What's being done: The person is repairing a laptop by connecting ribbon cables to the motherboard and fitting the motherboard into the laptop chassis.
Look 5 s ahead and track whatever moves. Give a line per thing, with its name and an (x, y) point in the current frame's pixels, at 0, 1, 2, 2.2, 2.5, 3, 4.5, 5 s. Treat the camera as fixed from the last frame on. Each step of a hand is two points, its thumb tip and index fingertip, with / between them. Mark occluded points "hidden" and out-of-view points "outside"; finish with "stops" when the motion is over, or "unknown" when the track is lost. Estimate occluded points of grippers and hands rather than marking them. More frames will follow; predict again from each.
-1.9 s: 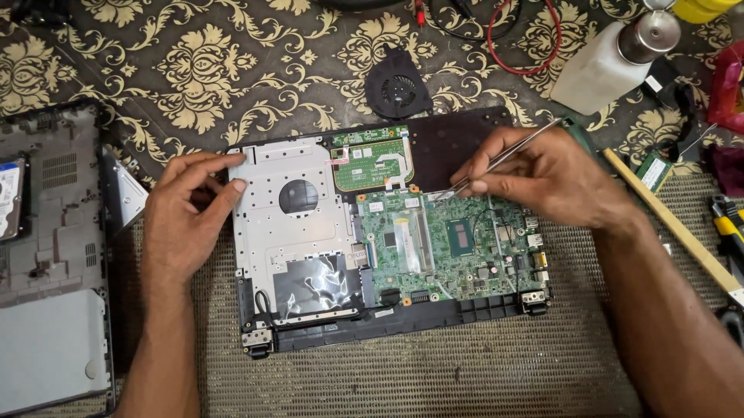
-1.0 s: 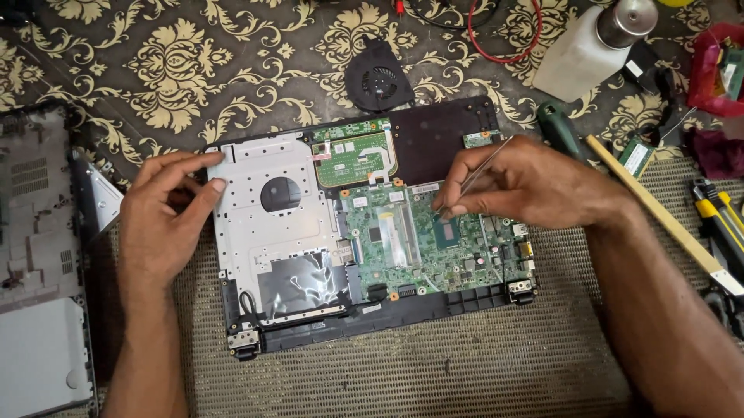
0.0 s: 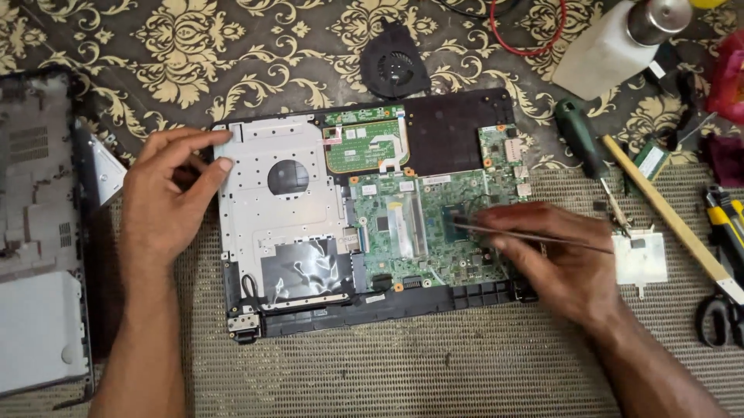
metal tweezers: (529, 237) (511, 244) (517, 235) (520, 230) (511, 236) (523, 231) (518, 240) (520, 239)
right hand: (494, 248)/(494, 225) (476, 252)/(470, 238) (482, 244)/(475, 233) (482, 238)/(477, 224) (472, 240)/(469, 228) (489, 235)/(484, 223) (482, 250)/(475, 239) (487, 248)/(478, 237)

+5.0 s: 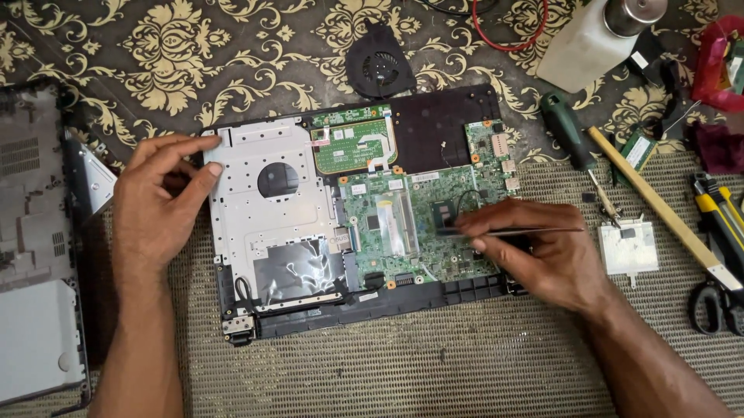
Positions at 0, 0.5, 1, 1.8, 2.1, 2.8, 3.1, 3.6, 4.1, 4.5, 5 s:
metal tweezers: (509, 232) (507, 229) (499, 228) (504, 226) (542, 190) (524, 170) (501, 186) (494, 201) (526, 170) (504, 205) (494, 202)
right hand: (477, 243)/(468, 232) (476, 239)/(467, 229) (472, 240)/(462, 230) (479, 236)/(470, 228) (503, 196)/(501, 182) (486, 170)/(490, 161) (467, 186)/(469, 174) (468, 194)/(461, 185) (491, 167)/(498, 147) (469, 200)/(468, 189) (466, 196)/(463, 185)

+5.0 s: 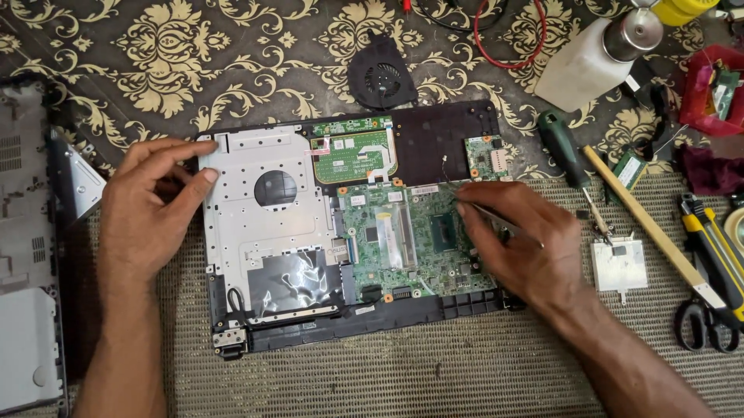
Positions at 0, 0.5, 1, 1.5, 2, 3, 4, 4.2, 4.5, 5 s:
metal tweezers: (494, 216) (503, 207) (510, 189) (502, 186) (499, 187) (506, 182) (484, 206) (480, 213) (505, 196) (480, 215)
right hand: (466, 209)/(464, 198) (472, 200)/(466, 190) (478, 191)/(483, 168) (469, 194)/(467, 173) (466, 192)/(466, 176) (473, 187)/(476, 175) (454, 201)/(454, 180) (451, 206)/(445, 191) (468, 191)/(470, 181) (454, 203)/(452, 188)

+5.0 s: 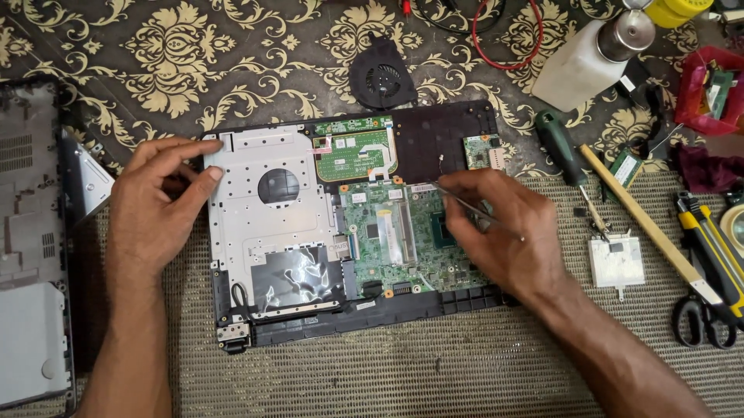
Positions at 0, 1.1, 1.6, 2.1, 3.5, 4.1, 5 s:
metal tweezers: (479, 212) (499, 153) (496, 161) (521, 144) (476, 127) (450, 144) (389, 207)
left hand: (217, 175)/(213, 144) (217, 176)/(212, 144) (218, 178)/(212, 146) (217, 176)/(211, 144) (212, 174)/(212, 147) (217, 173)/(209, 141) (347, 245)/(345, 247)
right hand: (454, 201)/(451, 186) (472, 167)/(467, 159) (469, 169)/(466, 164) (505, 147)/(490, 146) (447, 157)/(444, 156) (425, 189)/(426, 186) (369, 247)/(367, 241)

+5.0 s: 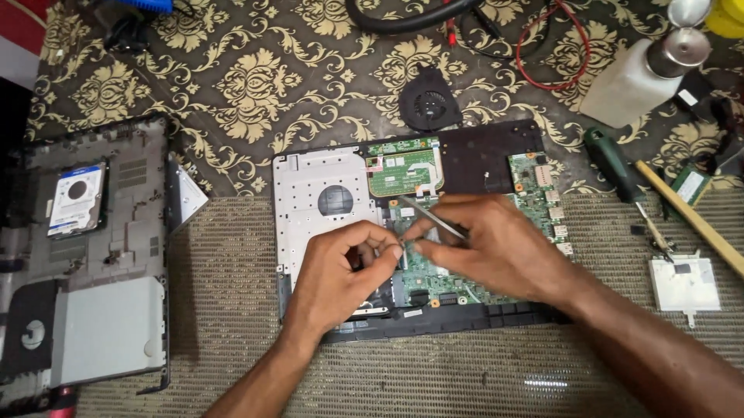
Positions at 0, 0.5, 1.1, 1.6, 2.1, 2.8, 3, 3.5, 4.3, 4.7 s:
metal tweezers: (437, 221) (428, 234) (426, 239) (429, 238) (427, 225) (429, 237) (428, 238) (459, 174) (448, 181) (448, 181)
left hand: (397, 256)/(395, 257) (392, 252)/(396, 254) (387, 251)/(391, 252) (391, 252)/(395, 253) (393, 260)/(395, 252) (392, 261)/(394, 261) (389, 261)/(393, 259) (251, 183)/(255, 172) (266, 185)/(268, 172) (267, 185)/(268, 171)
right hand: (418, 257)/(416, 251) (413, 256)/(409, 246) (415, 251)/(409, 245) (414, 251)/(408, 242) (408, 243)/(411, 238) (415, 253)/(407, 247) (413, 251)/(405, 247) (446, 193)/(440, 183) (443, 197)/(431, 188) (442, 198)/(432, 187)

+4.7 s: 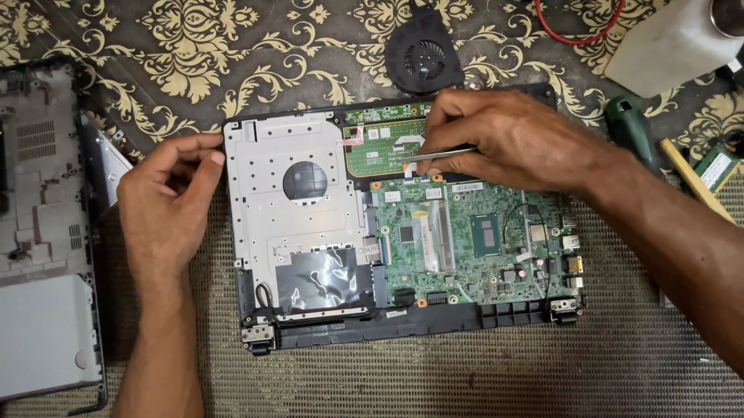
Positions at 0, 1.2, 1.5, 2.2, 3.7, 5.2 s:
metal tweezers: (443, 154) (446, 162) (445, 164) (573, 99) (511, 154) (454, 165)
right hand: (435, 175)/(423, 161) (436, 185)/(425, 171) (435, 186)/(426, 171) (588, 49)/(508, 101) (473, 161)/(464, 165) (441, 171)/(434, 162)

